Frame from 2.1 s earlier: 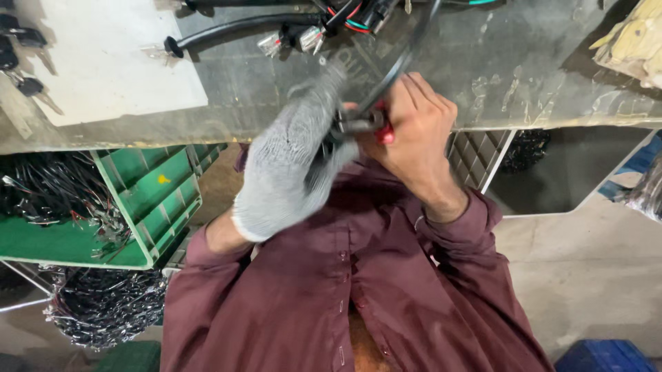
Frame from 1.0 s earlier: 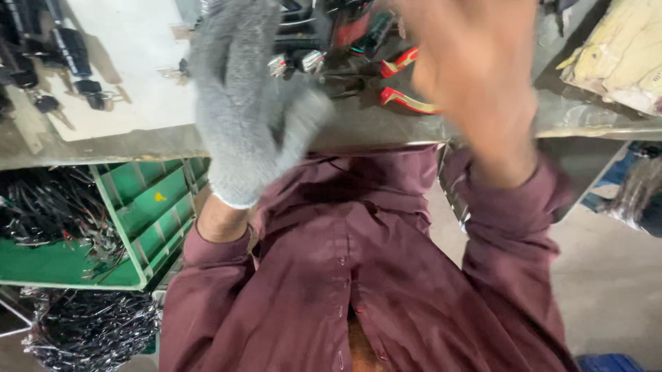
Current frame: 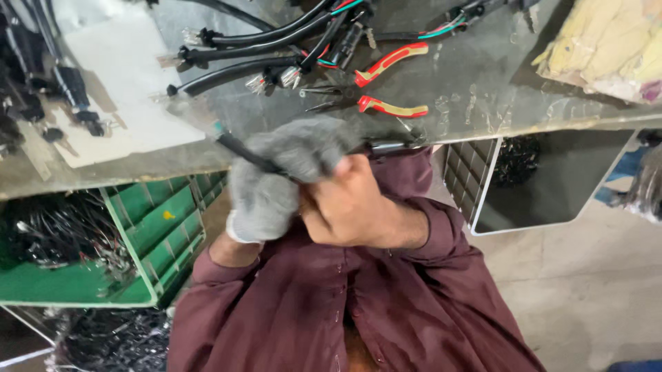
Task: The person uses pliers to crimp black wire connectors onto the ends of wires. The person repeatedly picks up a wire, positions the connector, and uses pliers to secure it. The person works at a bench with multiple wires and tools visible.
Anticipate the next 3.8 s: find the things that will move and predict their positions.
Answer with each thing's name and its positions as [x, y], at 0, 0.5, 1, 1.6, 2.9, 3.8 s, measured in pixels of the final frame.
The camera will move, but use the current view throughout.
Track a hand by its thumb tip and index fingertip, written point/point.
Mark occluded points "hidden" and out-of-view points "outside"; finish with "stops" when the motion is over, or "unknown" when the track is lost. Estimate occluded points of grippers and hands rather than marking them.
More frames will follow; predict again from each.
red and yellow pliers: [372, 91] [372, 91] [372, 91] [372, 91] [379, 84] [373, 134]
black key switch with cable: [326, 165] [393, 233] [295, 132] [321, 146] [275, 116] [325, 162]
left hand: [285, 164]/[285, 153] [406, 245]/[407, 223] [300, 133]/[313, 120] [333, 154]/[320, 126] [292, 130]/[293, 100] [311, 176]/[313, 132]
right hand: [299, 196]/[284, 161] [546, 289]/[526, 265] [331, 136]/[323, 114] [337, 154]/[340, 122] [327, 158]/[361, 92] [354, 125]/[360, 103]

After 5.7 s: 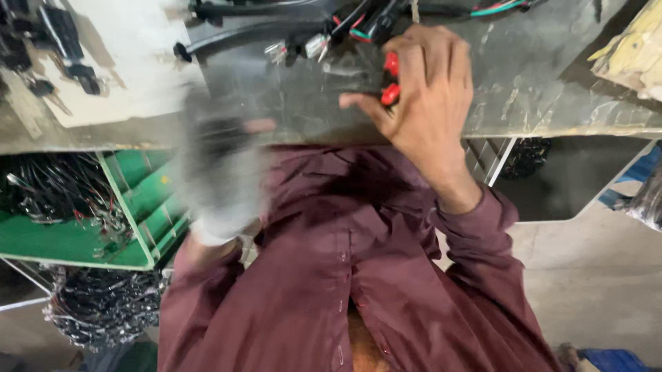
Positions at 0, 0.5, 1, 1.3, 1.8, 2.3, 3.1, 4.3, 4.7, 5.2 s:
red and yellow pliers: [391, 80] [417, 66] stops
black key switch with cable: [217, 134] [36, 49] stops
black key switch with cable: hidden [344, 15] [374, 78] [409, 152] [331, 156] [430, 279] [335, 103] [362, 109] [365, 150] [360, 102]
left hand: [249, 143]/[212, 98] [254, 74]/[214, 18] [374, 102]/[332, 8] [365, 126]/[380, 101] [319, 133]/[315, 116] [456, 253]/[457, 213] [334, 99]/[332, 76] [358, 131]/[357, 116] [353, 179]/[372, 139] [339, 126]/[349, 94]
right hand: [366, 96]/[399, 67] [370, 2]/[369, 4] unknown

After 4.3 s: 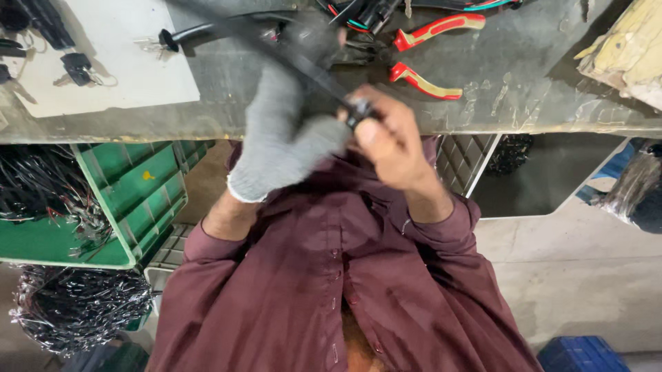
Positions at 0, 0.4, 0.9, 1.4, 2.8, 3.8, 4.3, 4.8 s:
red and yellow pliers: [407, 57] [407, 57] [407, 57] [444, 78] [371, 136] [368, 109] [405, 68] [405, 68]
black key switch with cable: [346, 105] [349, 147] [344, 98] [298, 118] [327, 141] [332, 124] [102, 27] outside
left hand: [344, 127]/[343, 112] [339, 175]/[357, 136] [324, 122]/[335, 90] [322, 135]/[333, 117] [349, 149]/[328, 93] [326, 154]/[310, 105] [206, 75]/[129, 31] [403, 40]/outside
right hand: [365, 122]/[345, 117] [346, 165]/[343, 161] [340, 128]/[365, 85] [414, 92]/[433, 59] [364, 131]/[378, 109] [350, 103]/[372, 81] unknown

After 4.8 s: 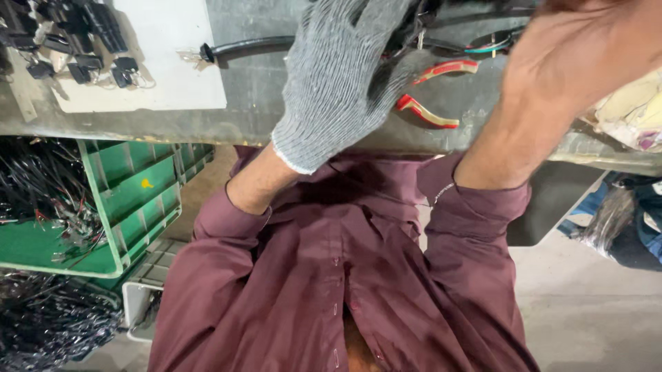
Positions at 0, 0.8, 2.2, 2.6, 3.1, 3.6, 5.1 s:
red and yellow pliers: [414, 91] [414, 91] [414, 91] [414, 91] [414, 91] [414, 91] [396, 125]
black key switch with cable: [434, 16] [308, 169] [350, 117] [350, 129] [374, 124] [359, 151] [360, 147]
left hand: [417, 71]/outside [281, 122]/[299, 111] [348, 127]/[346, 104] [354, 142]/[340, 123] [372, 132]/[356, 77] [359, 176]/[376, 145] [345, 148]/[355, 103]
right hand: outside [321, 182]/[321, 159] [358, 124]/[375, 98] [367, 133]/[364, 106] [374, 134]/[373, 115] [369, 174]/[351, 148] [365, 129]/[394, 117]

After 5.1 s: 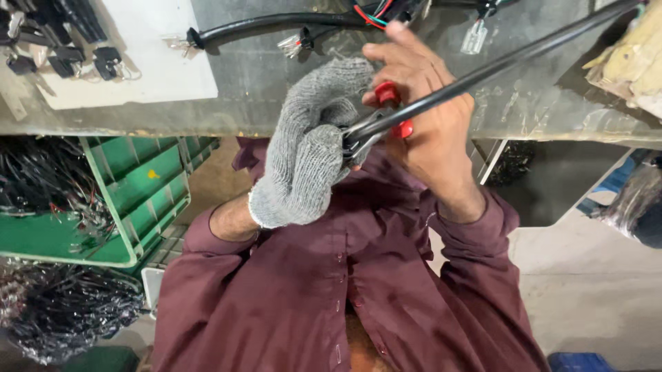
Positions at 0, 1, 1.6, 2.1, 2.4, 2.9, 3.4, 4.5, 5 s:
red and yellow pliers: [391, 112] [384, 124] [374, 134] [379, 99] [393, 86] stops
black key switch with cable: [354, 136] [347, 118] [352, 162] [207, 120] [19, 31] hidden hidden hidden hidden
black key switch with cable: hidden hidden hidden [410, 13] [404, 7] [362, 129] [359, 128] [398, 193] [339, 99]
left hand: [337, 139]/[347, 88] [327, 143]/[334, 98] [349, 194]/[363, 122] [241, 125]/[229, 96] [30, 44]/outside [359, 174]/[351, 88] [372, 145]/[385, 134] [405, 202]/[406, 180] [337, 111]/[333, 84]
right hand: [363, 114]/[392, 100] [374, 122]/[391, 105] [349, 124]/[370, 108] [349, 118]/[382, 75] [379, 57]/[401, 18] [395, 133]/[394, 117] [372, 146]/[348, 160] outside/[597, 206] [362, 136]/[367, 104]

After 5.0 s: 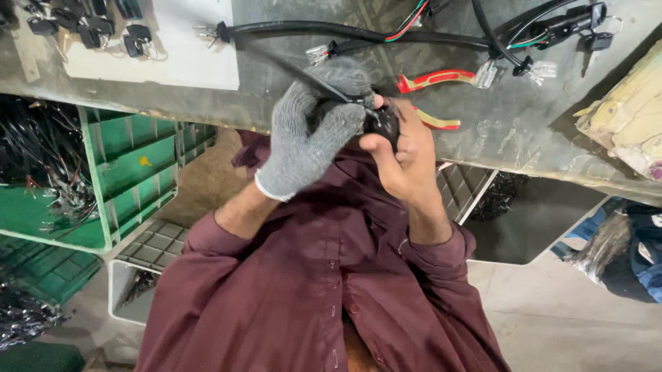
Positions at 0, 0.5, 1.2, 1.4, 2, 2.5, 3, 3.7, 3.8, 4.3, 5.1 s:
red and yellow pliers: [416, 97] [416, 97] [416, 97] [416, 97] [416, 97] [448, 103] [402, 129] [389, 131] [391, 136] [389, 138] [375, 130]
black key switch with cable: [357, 105] [369, 132] [384, 135] [378, 133] [376, 118] [371, 122] [358, 145] [344, 140] [346, 141] [359, 122] [352, 120]
left hand: [359, 113]/[359, 86] [373, 142]/[362, 95] [381, 151]/[394, 117] [375, 164]/[393, 130] [368, 131]/[382, 98] [357, 144]/[367, 118] [363, 151]/[365, 137] [356, 156]/[338, 102] [355, 152]/[341, 103] [337, 142]/[346, 101] [357, 149]/[353, 86]
right hand: [372, 145]/[380, 116] [376, 143]/[382, 104] [384, 143]/[369, 127] [374, 156]/[356, 128] [371, 147]/[398, 107] [426, 117]/[447, 90] [379, 122]/[397, 105] [366, 130]/[382, 111] [361, 125]/[396, 122] [361, 144]/[387, 129] [362, 134]/[380, 117]

